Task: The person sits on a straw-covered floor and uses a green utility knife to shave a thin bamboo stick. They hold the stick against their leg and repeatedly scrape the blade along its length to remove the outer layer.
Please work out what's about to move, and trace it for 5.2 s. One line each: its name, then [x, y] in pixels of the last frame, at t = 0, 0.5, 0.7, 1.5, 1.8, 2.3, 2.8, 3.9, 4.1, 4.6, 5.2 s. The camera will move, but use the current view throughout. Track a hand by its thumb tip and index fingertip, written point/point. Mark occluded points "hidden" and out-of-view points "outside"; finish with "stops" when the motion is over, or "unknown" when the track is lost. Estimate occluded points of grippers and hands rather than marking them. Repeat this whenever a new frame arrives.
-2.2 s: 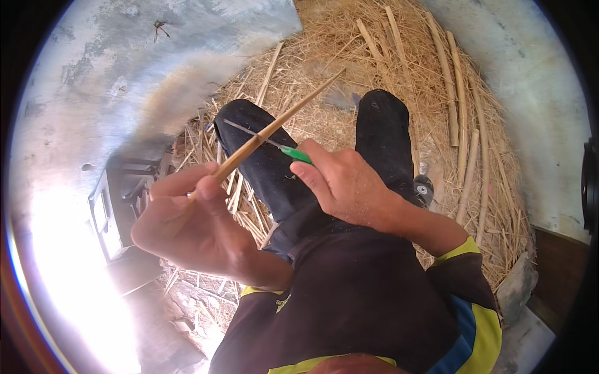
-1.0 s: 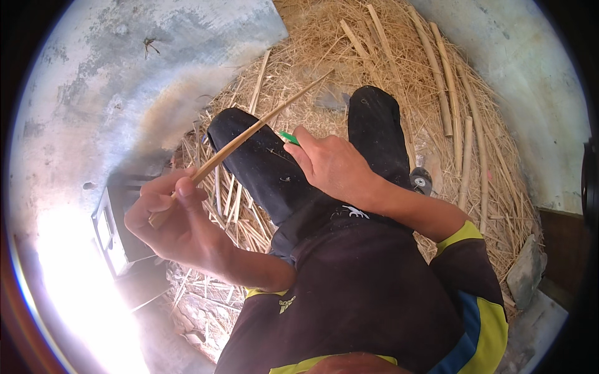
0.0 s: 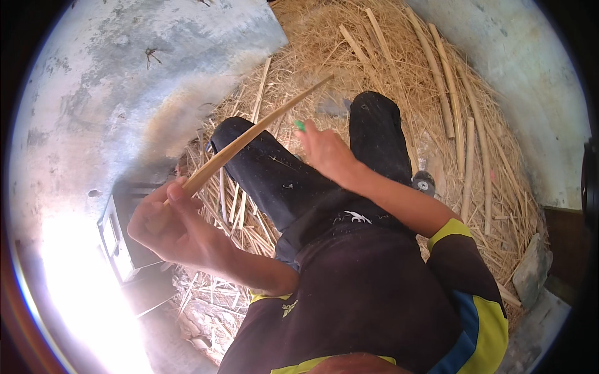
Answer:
thin bamboo strip: [256, 129] [261, 131] [263, 128] [264, 121] [246, 138] [248, 156] [254, 153] [250, 157] [239, 158] [249, 145] [257, 138]
green utility knife: [300, 125] [298, 130] [305, 120] [328, 105] [294, 127] [269, 205] [282, 190] [251, 244] [259, 212] [295, 186] [315, 168]
left hand: [170, 184]/[155, 200] [175, 187]/[160, 204] [170, 186]/[158, 202] [160, 184]/[154, 190] [160, 228]/[163, 206] [219, 223]/[184, 224] [215, 222]/[185, 222] [194, 235]/[181, 235] [179, 227]/[164, 223] [208, 205]/[181, 206] [222, 212]/[195, 204]
right hand: [299, 136]/[309, 133] [300, 142]/[308, 134] [308, 131]/[316, 127] [328, 110]/[336, 108] [299, 140]/[298, 132] [274, 219]/[302, 218] [284, 210]/[306, 211] [259, 263]/[285, 257] [262, 228]/[289, 226] [295, 207]/[313, 212] [319, 182]/[330, 193]

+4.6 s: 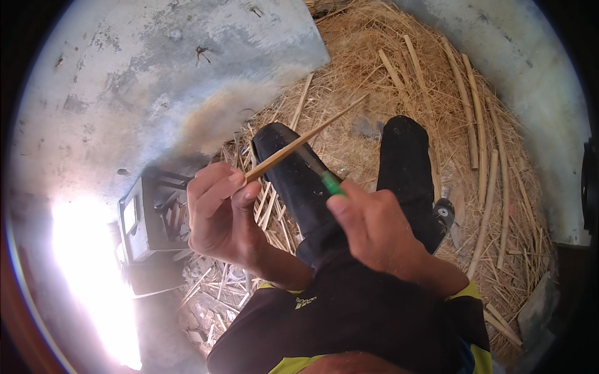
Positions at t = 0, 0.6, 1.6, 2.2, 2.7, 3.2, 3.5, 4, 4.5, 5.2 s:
thin bamboo strip: [303, 139] [312, 134] [324, 136] [322, 124] [320, 126] [335, 121] [334, 123] [334, 125] [333, 131] [324, 126]
green utility knife: [331, 183] [349, 172] [384, 162] [359, 158] [322, 179] [322, 182] [330, 174] [324, 175] [314, 199] [338, 158]
left hand: [261, 181]/[236, 178] [275, 185]/[251, 177] [265, 167]/[250, 155] [274, 166]/[252, 155] [280, 165]/[258, 161] [295, 170]/[271, 165] [289, 161]/[263, 152] [283, 169]/[257, 156] [273, 168]/[252, 163] [247, 161]/[229, 154]
right hand: [330, 199]/[343, 209] [352, 184]/[359, 198] [384, 175]/[385, 182] [356, 161]/[363, 172] [319, 201]/[342, 212] [319, 214]/[340, 222] [321, 198]/[338, 215] [326, 189]/[341, 203] [322, 200]/[341, 213] [337, 166]/[347, 178]

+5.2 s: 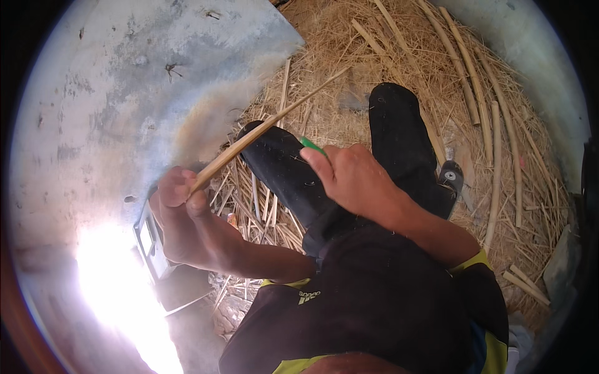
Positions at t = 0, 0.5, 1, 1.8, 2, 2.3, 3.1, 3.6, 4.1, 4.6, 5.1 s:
thin bamboo strip: [269, 122] [260, 125] [248, 149] [242, 143] [232, 157] [237, 163] [238, 157] [243, 148] [250, 149] [255, 143] [258, 130]
green utility knife: [310, 146] [324, 117] [292, 166] [313, 139] [274, 216] [285, 212] [277, 189] [281, 169] [315, 130] [306, 126] [342, 97]
left hand: [194, 183]/[183, 177] [186, 198]/[174, 189] [171, 250]/[162, 219] [153, 225]/[168, 206] [183, 265]/[179, 228] [182, 244]/[193, 228] [174, 241]/[181, 208] [156, 237]/[165, 206] [157, 234]/[164, 203] [151, 223]/[155, 204] [148, 210]/[150, 199]
right hand: [307, 155]/[326, 164] [323, 123]/[343, 140] [295, 175]/[318, 181] [310, 148]/[327, 158] [280, 233]/[307, 229] [290, 230]/[320, 223] [286, 206]/[311, 204] [280, 188]/[313, 189] [308, 135]/[329, 142] [306, 130]/[325, 142] [338, 100]/[348, 106]

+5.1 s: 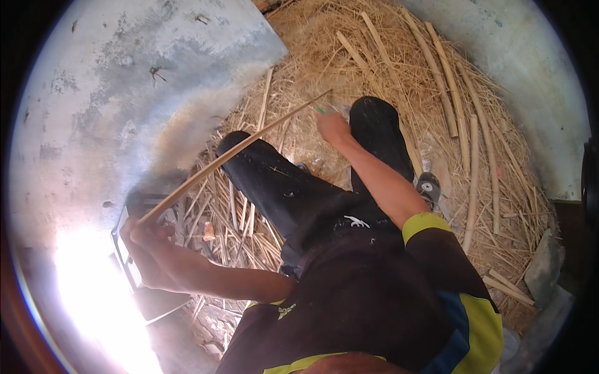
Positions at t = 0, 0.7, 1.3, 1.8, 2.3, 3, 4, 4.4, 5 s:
thin bamboo strip: [239, 147] [229, 157] [233, 155] [234, 155] [238, 155] [247, 164] [248, 174] [250, 169] [239, 163]
green utility knife: [320, 111] [256, 178] [271, 165] [318, 145] [290, 183] [294, 208] [290, 186] [290, 173] [296, 148]
left hand: [132, 225]/[132, 213] [136, 246]/[138, 225] [141, 249]/[143, 228] [134, 234]/[141, 222] [148, 264]/[145, 239] [187, 269]/[194, 262] [183, 261]/[194, 263] [173, 272]/[175, 245] [146, 260]/[142, 231]
right hand: [316, 114]/[325, 120] [259, 187]/[286, 192] [273, 173]/[294, 181] [307, 154]/[324, 167] [292, 193]/[310, 193] [287, 218]/[307, 214] [290, 201]/[309, 195] [286, 192]/[302, 188] [293, 154]/[309, 154]

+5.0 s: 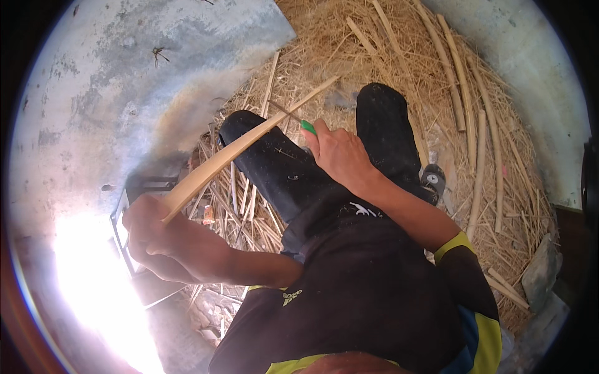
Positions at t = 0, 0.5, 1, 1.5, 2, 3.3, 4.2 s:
thin bamboo strip: [249, 137] [249, 129] [250, 129] [240, 126] [244, 125] [229, 116] [255, 45]
green utility knife: [308, 127] [324, 113] [292, 134] [304, 118] [315, 115] [305, 104] [317, 84]
left hand: [141, 241]/[139, 209] [132, 224]/[142, 203] [144, 210]/[142, 204] [135, 196]/[134, 193] [125, 224]/[132, 204] [108, 181]/[123, 178] [76, 82]/[141, 103]
right hand: [304, 133]/[321, 135] [323, 121]/[335, 125] [290, 142]/[303, 140] [303, 124]/[316, 124] [313, 121]/[322, 123] [306, 109]/[318, 111] [321, 89]/[330, 93]

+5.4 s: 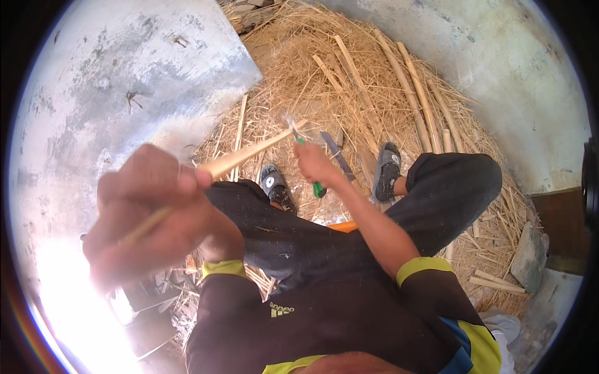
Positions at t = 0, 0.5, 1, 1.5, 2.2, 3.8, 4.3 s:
thin bamboo strip: [243, 154] [217, 142] [217, 138] [239, 146] [229, 153] [209, 120] hidden
green utility knife: [301, 143] [287, 136] [319, 133] [268, 162] [289, 141] [293, 130] hidden
left hand: [98, 298]/[150, 214] [53, 224]/[103, 157] [46, 197]/[81, 166] [70, 220]/[111, 238] [67, 216]/[95, 232] [46, 141]/[66, 141] unknown
right hand: [297, 147]/[300, 151] [294, 147]/[297, 140] [317, 144]/[320, 146] [274, 164]/[284, 160] [287, 149]/[294, 145] [294, 134]/[300, 134] [309, 124]/[311, 123]

